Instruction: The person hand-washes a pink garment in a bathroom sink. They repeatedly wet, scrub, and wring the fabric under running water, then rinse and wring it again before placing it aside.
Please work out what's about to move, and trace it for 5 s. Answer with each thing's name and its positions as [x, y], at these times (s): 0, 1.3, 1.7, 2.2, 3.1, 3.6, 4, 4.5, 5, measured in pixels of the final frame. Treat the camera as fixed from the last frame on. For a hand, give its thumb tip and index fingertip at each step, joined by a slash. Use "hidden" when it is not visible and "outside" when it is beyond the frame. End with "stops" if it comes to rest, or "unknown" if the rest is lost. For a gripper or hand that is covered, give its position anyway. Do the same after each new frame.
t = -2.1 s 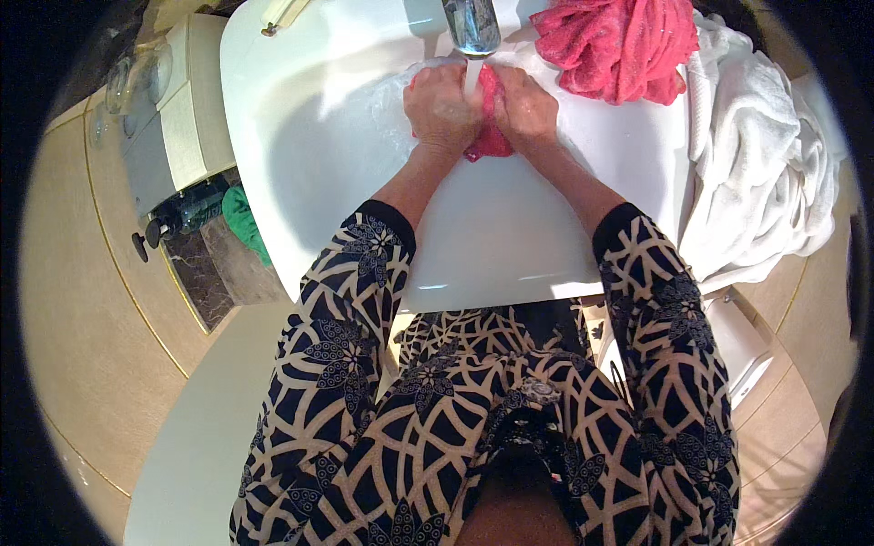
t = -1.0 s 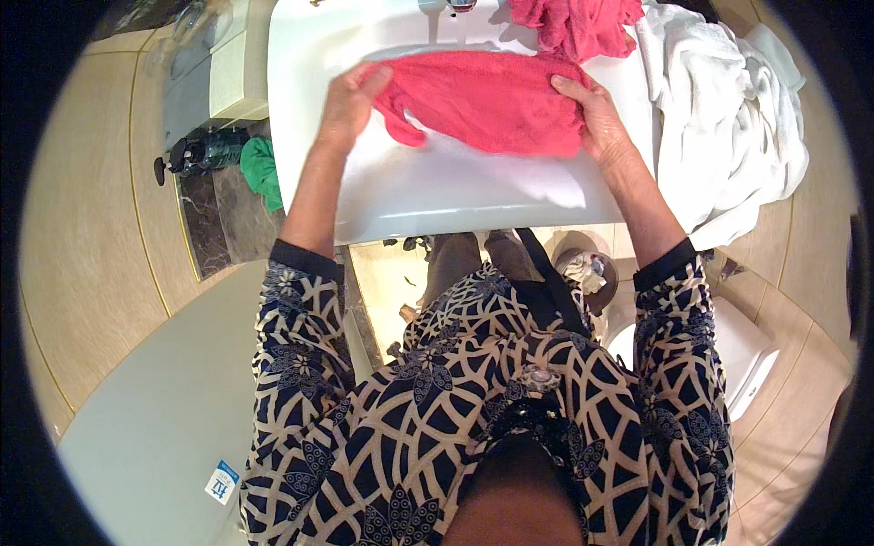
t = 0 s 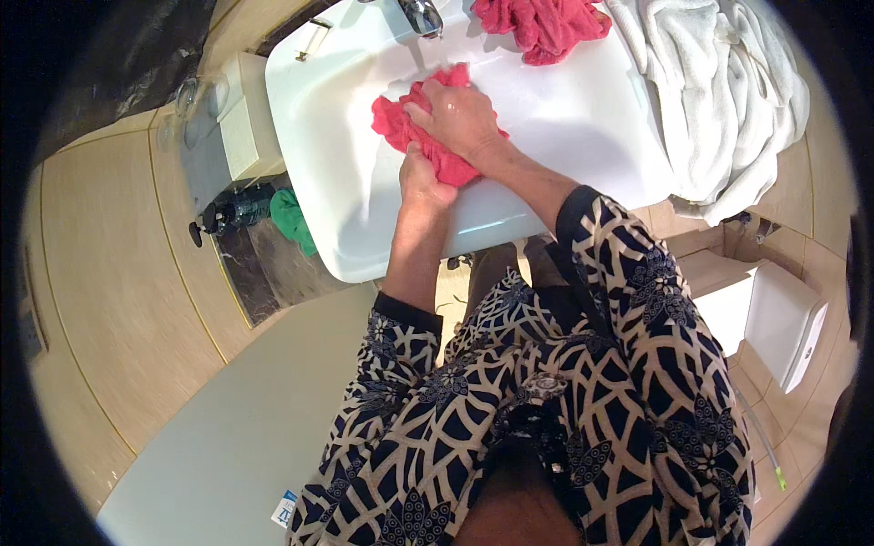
wet pink cloth: [432, 128] [438, 128] [429, 133] [429, 109] [423, 148] [423, 113] [390, 127] [405, 94] [443, 80]
left hand: [413, 134]/[433, 120] [407, 143]/[414, 134] [384, 118]/[395, 104] [326, 128]/[338, 116] [424, 140]/[435, 136] [359, 132]/[370, 143] [291, 112]/[311, 106] [359, 115]/[348, 93] [372, 140]/[365, 120]
right hand: [403, 124]/[426, 114] [383, 160]/[396, 151] [467, 81]/[462, 91] [509, 79]/[507, 81] [412, 131]/[429, 122] [542, 54]/[547, 55] [525, 103]/[525, 54] [448, 44]/[435, 13] [466, 41]/outside

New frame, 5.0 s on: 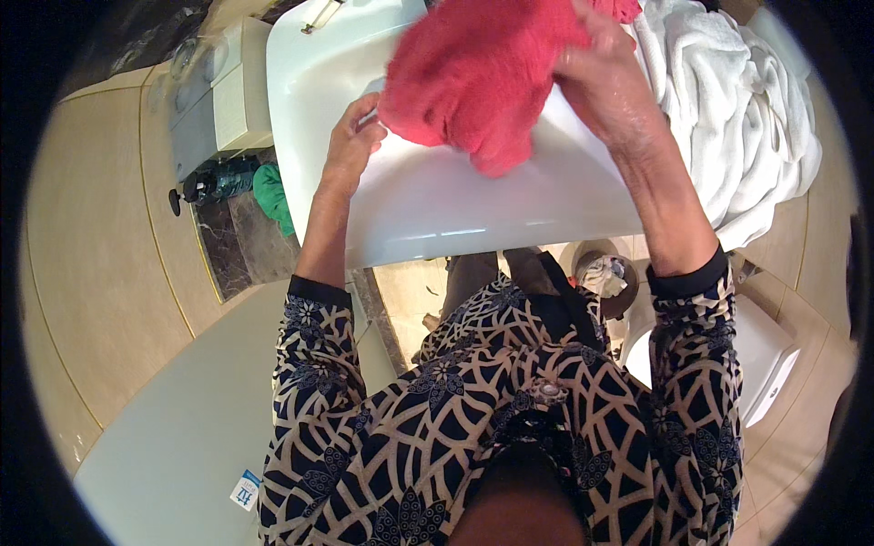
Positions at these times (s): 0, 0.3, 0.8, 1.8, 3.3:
wet pink cloth: [475, 79] [471, 117] [446, 118] [476, 124] [481, 138]
left hand: [382, 125]/[375, 101] [396, 96]/[386, 102] [403, 74]/[411, 74] [460, 113]/[460, 91] [461, 113]/[453, 109]
right hand: [527, 53]/[512, 1] [537, 102]/[553, 95] [456, 102]/[461, 93] [469, 96]/[474, 83] [477, 119]/[480, 99]

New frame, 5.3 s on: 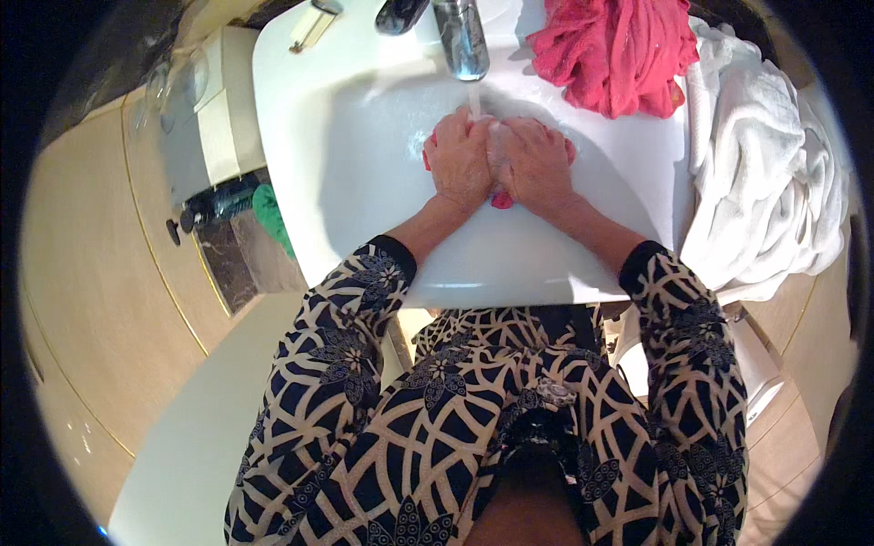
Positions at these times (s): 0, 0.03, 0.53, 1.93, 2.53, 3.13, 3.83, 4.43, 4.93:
wet pink cloth: [498, 161] [500, 159] [481, 113] [465, 155] [475, 119] [489, 152] [480, 140] [480, 127] [515, 177]
left hand: [492, 142]/[483, 118] [492, 137]/[484, 116] [448, 74]/[440, 56] [461, 149]/[448, 126] [448, 75]/[450, 83] [485, 136]/[476, 119] [410, 80]/[416, 98] [334, 81]/[333, 93] [483, 199]/[463, 110]
right hand: [503, 157]/[502, 130] [503, 152]/[503, 127] [494, 64]/[491, 65] [483, 158]/[481, 139] [480, 66]/[486, 71] [489, 148]/[490, 130] [518, 110]/[528, 103] [583, 143]/[594, 106] [436, 179]/[443, 130]

